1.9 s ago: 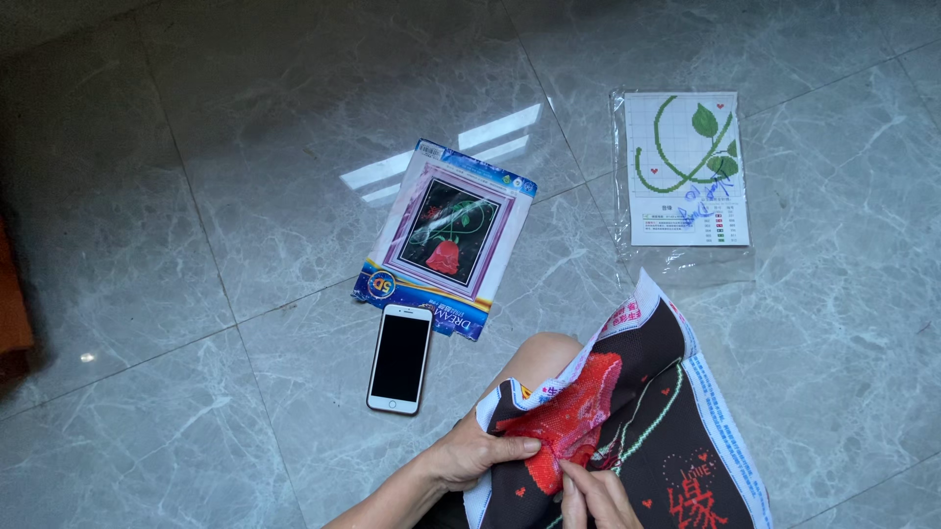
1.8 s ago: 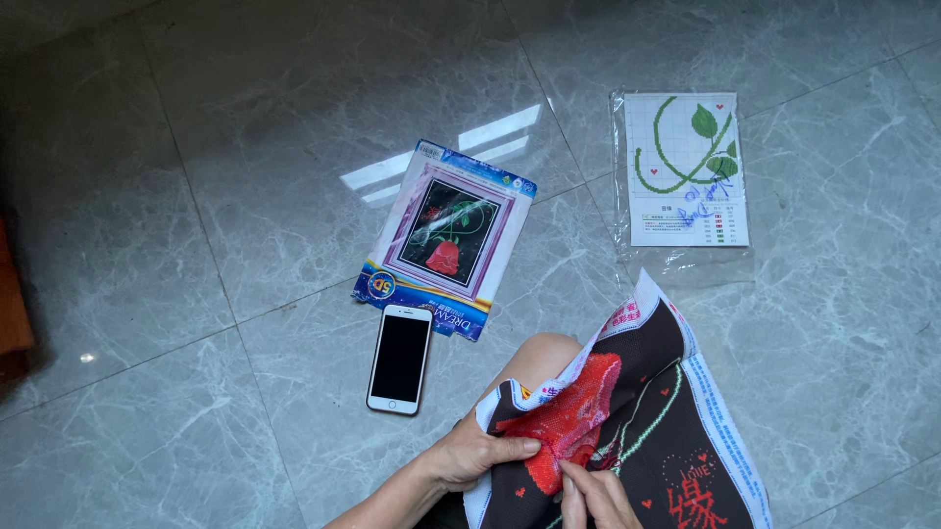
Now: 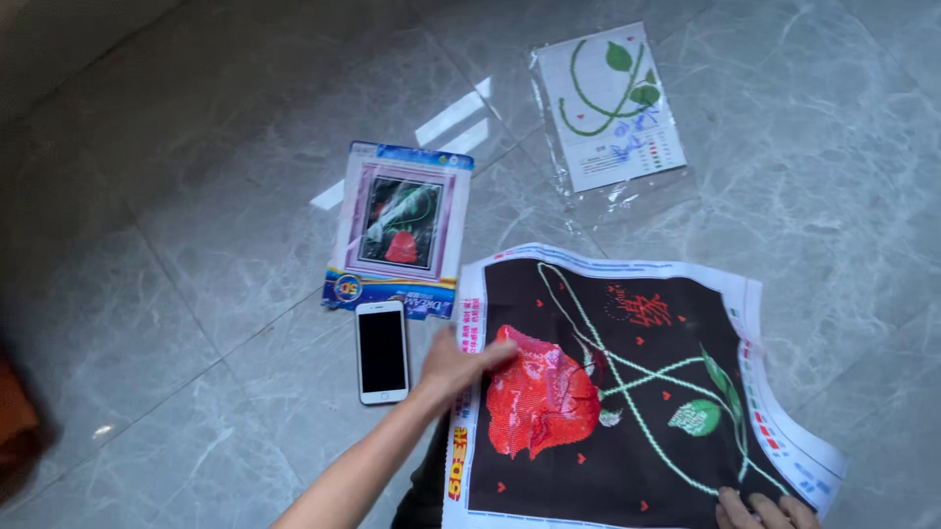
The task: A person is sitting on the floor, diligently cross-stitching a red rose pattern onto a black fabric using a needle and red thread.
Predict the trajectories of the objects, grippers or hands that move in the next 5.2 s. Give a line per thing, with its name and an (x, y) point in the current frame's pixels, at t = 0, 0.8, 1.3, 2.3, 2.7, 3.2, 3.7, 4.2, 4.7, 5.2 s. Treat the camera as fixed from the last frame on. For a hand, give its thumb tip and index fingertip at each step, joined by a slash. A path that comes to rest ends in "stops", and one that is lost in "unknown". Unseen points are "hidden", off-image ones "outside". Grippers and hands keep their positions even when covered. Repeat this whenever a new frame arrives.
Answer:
black cross-stitch fabric with red rose pattern: (617, 389) (594, 363) (582, 358) (588, 362) (588, 361) (588, 358) (591, 357) (589, 357) stops
left hand: (516, 346)/(466, 332) (526, 438)/(519, 419) (542, 464)/(531, 421) (533, 461)/(527, 448) (545, 452)/(515, 407) (548, 452)/(531, 424) (544, 448)/(540, 422) (545, 450)/(539, 420) (547, 448)/(540, 421) (548, 448)/(522, 402)
right hand: (724, 502)/(724, 493) (580, 499)/(576, 471) (564, 470)/(566, 464) (567, 471)/(557, 458) (562, 473)/(553, 460) (564, 472)/(558, 456) (569, 468)/(560, 454) (568, 471)/(561, 455) stops

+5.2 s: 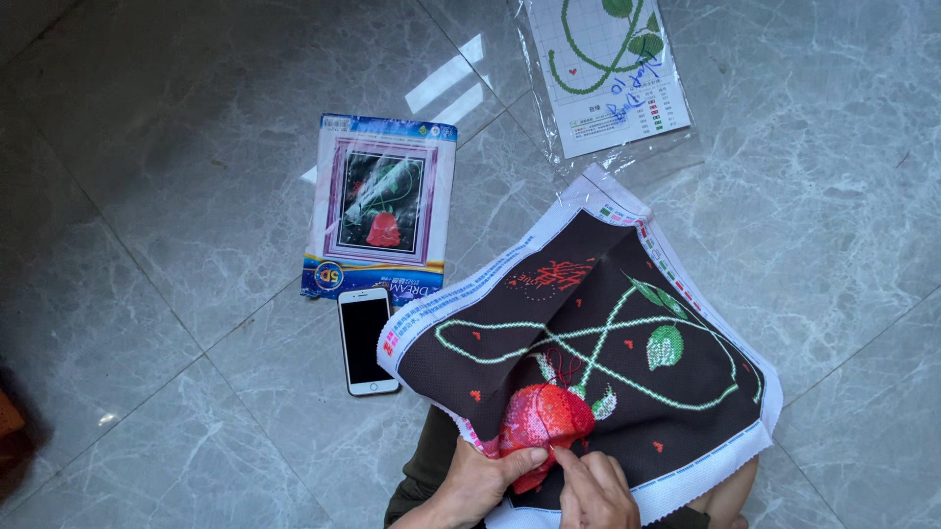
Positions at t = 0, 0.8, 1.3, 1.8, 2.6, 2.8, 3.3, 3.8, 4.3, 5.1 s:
left hand: (545, 448)/(519, 397) (533, 438)/(529, 413) (533, 437)/(531, 413) (535, 435)/(527, 404) (541, 444)/(530, 413) (541, 442)/(531, 411) (539, 441)/(536, 414) (541, 441)/(540, 414) (544, 444)/(543, 423) (542, 443)/(540, 422)

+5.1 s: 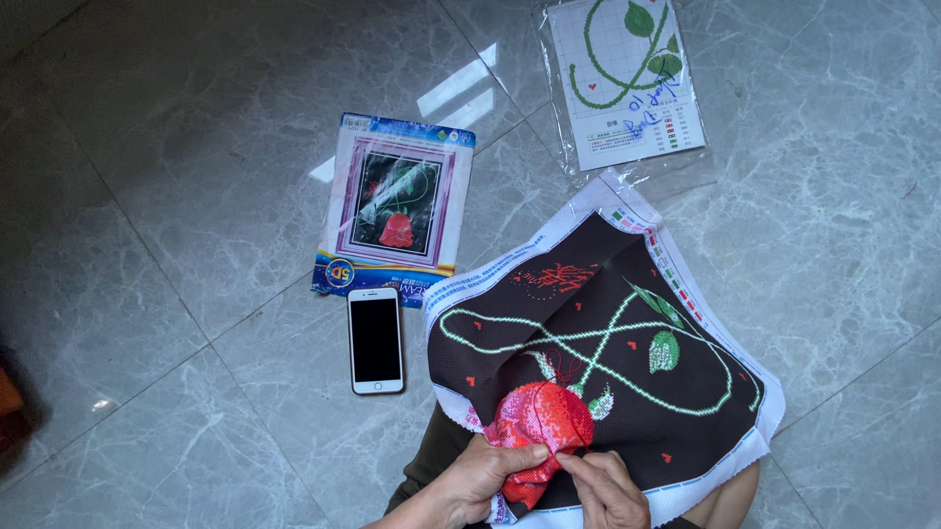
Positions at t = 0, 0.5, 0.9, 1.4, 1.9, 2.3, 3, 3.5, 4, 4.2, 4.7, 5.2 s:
black cross-stitch fabric with red rose pattern: (597, 354) (596, 355) (586, 353) (587, 359) (596, 352) (607, 358) (611, 353) (629, 372) stops
needle with red thread: (556, 453) (558, 454) (564, 456) (568, 461) (575, 449) (585, 447) (810, 389) outside (802, 473) (717, 509) (617, 504) (613, 499)
left hand: (547, 451)/(545, 430) (549, 455)/(546, 433) (559, 449)/(553, 425) (555, 450)/(554, 432) (571, 444)/(568, 447) (584, 454)/(580, 428) (572, 437)/(576, 433) (564, 460)/(579, 448) (567, 469)/(580, 452) (577, 497)/(583, 455) (577, 493)/(579, 462) (576, 491)/(580, 462)
right hand: (568, 472)/(562, 456) (563, 466)/(557, 459) (567, 462)/(570, 452) (573, 467)/(577, 454) (583, 459)/(578, 453) (591, 451)/(585, 453) (844, 386)/(854, 368) outside unknown

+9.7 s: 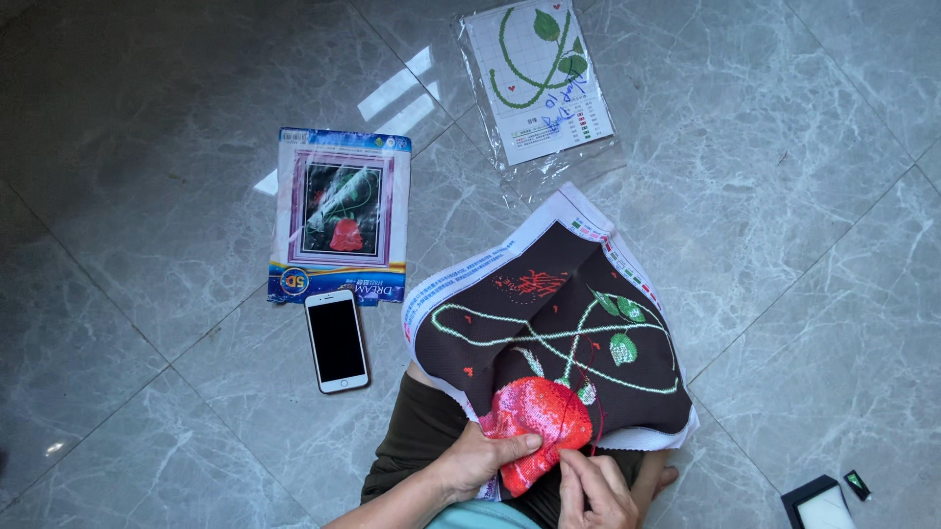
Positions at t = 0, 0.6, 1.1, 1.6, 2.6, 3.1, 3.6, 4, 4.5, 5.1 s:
black cross-stitch fabric with red rose pattern: (550, 334) (551, 341) (554, 351) (555, 355) (533, 334) (641, 434) (541, 326) (552, 328) (546, 319) (545, 311)
needle with red thread: (560, 448) (555, 447) (555, 451) (557, 441) (546, 410) (647, 503) (574, 360) (724, 290) (640, 363) (588, 407)
left hand: (541, 440)/(539, 413) (542, 444)/(539, 413) (541, 448)/(543, 421) (548, 444)/(543, 413) (546, 413)/(532, 411) outside/(670, 505) (518, 382)/(511, 367) (533, 394)/(534, 380) (533, 390)/(533, 374) (516, 379)/(519, 369)
right hand: (568, 456)/(557, 453) (565, 456)/(558, 446) (560, 455)/(557, 451) (560, 451)/(561, 444) (547, 425)/(551, 426) (662, 505)/(657, 503) (590, 343)/(585, 345) (877, 288)/(857, 293) unknown

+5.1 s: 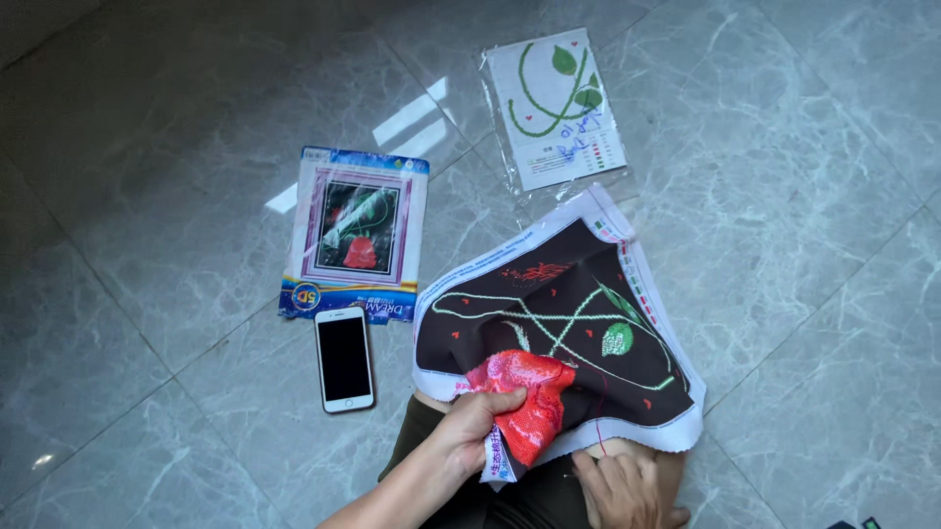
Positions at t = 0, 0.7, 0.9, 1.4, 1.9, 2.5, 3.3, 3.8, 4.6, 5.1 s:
black cross-stitch fabric with red rose pattern: (559, 335) (558, 331) (563, 366) (555, 369) (553, 360) (556, 354) stops
needle with red thread: (600, 438) (624, 402) (684, 430) (729, 481) (572, 435) (582, 435) (564, 443) (577, 443) (562, 456) (562, 454)
left hand: (528, 403)/(530, 393) (538, 370)/(562, 361) (540, 376)/(535, 353) (537, 440)/(532, 418) (538, 440)/(538, 423) (551, 455)/(549, 436) stops
right hand: (581, 476)/(581, 453) (607, 449)/(598, 436) (657, 491)/(642, 461) (752, 519)/(742, 497) (571, 448)/(569, 414) (584, 452)/(583, 435) (568, 449)/(563, 445) (581, 451)/(576, 442) (582, 469)/(565, 452) (583, 465)/(566, 449)

